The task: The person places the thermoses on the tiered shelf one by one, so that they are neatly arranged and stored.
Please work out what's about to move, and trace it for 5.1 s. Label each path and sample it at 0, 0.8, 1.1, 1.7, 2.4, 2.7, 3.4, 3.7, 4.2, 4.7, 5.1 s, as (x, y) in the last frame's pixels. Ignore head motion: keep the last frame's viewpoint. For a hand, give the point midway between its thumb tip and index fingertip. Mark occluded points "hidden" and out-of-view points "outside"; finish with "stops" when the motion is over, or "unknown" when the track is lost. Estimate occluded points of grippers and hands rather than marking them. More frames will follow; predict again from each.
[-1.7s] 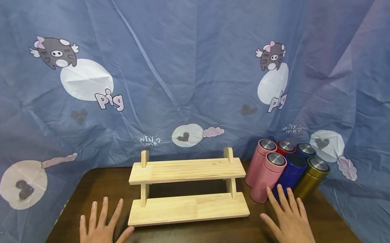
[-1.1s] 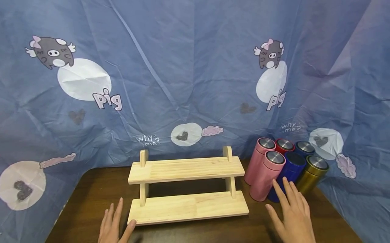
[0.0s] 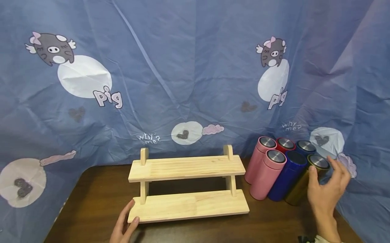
gold thermos: (306, 180) (306, 180) (306, 180) (311, 180) (309, 183) (303, 186) (271, 185) (260, 180) (242, 166) (223, 159) (207, 156)
right hand: (311, 160) (307, 163) (308, 162) (315, 161) (313, 161) (306, 163) (273, 163) (261, 158) (244, 145) (223, 137) (205, 134)

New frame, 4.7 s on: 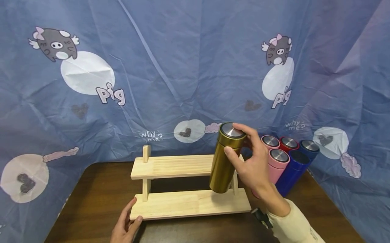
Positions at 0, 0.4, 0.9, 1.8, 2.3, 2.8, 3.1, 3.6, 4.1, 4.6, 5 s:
gold thermos: (226, 158) (211, 154) (192, 149) (172, 141) (166, 140) (161, 140) stops
right hand: (227, 136) (209, 132) (191, 125) (171, 121) (165, 121) (160, 119) (161, 119) (164, 118) (175, 123) (184, 135) (197, 144)

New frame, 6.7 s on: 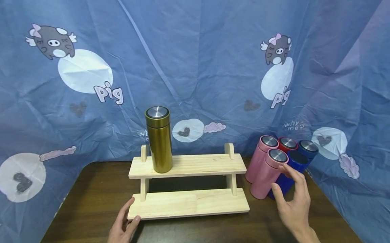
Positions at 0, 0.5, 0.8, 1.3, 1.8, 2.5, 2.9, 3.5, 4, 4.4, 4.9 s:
glossy royal blue thermos with black top: (289, 175) (289, 175) (289, 175) (289, 175) (289, 175) (288, 175) (288, 175) (289, 175) (293, 175) (300, 172) (310, 172)
right hand: (273, 169) (288, 164) (294, 164) (293, 164) (289, 166) (289, 166) (288, 167) (288, 167) (294, 166) (302, 165) (314, 165)

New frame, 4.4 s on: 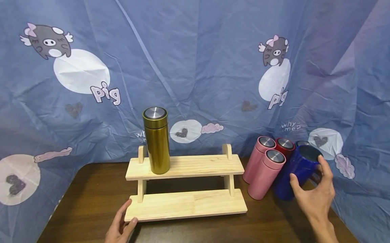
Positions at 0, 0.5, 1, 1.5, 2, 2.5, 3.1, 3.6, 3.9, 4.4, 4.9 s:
glossy royal blue thermos with black top: (297, 173) (307, 173) (300, 177) (275, 168) (244, 154) (218, 146) (201, 141) (197, 142) stops
right hand: (299, 165) (311, 166) (304, 169) (280, 159) (249, 143) (222, 135) (204, 130) (201, 132) (199, 131) stops

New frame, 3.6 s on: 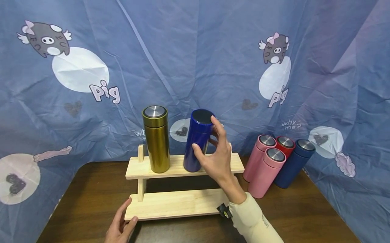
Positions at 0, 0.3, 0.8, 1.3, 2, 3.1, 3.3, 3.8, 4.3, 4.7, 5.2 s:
right hand: (201, 131) (199, 130) (196, 128) (197, 130) (205, 135) (239, 162) (248, 162) (265, 158) stops

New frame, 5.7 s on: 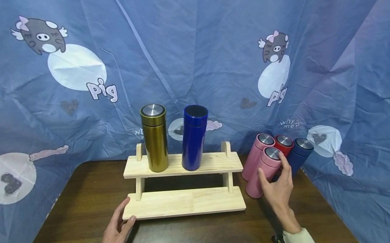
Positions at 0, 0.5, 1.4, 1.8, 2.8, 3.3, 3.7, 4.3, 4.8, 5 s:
pink thermos: (264, 173) (270, 168) (256, 150) (242, 142) (225, 138) stops
right hand: (265, 159) (272, 156) (261, 137) (246, 128) (229, 126) (225, 122) (224, 122) (229, 126) (244, 133) (250, 139)

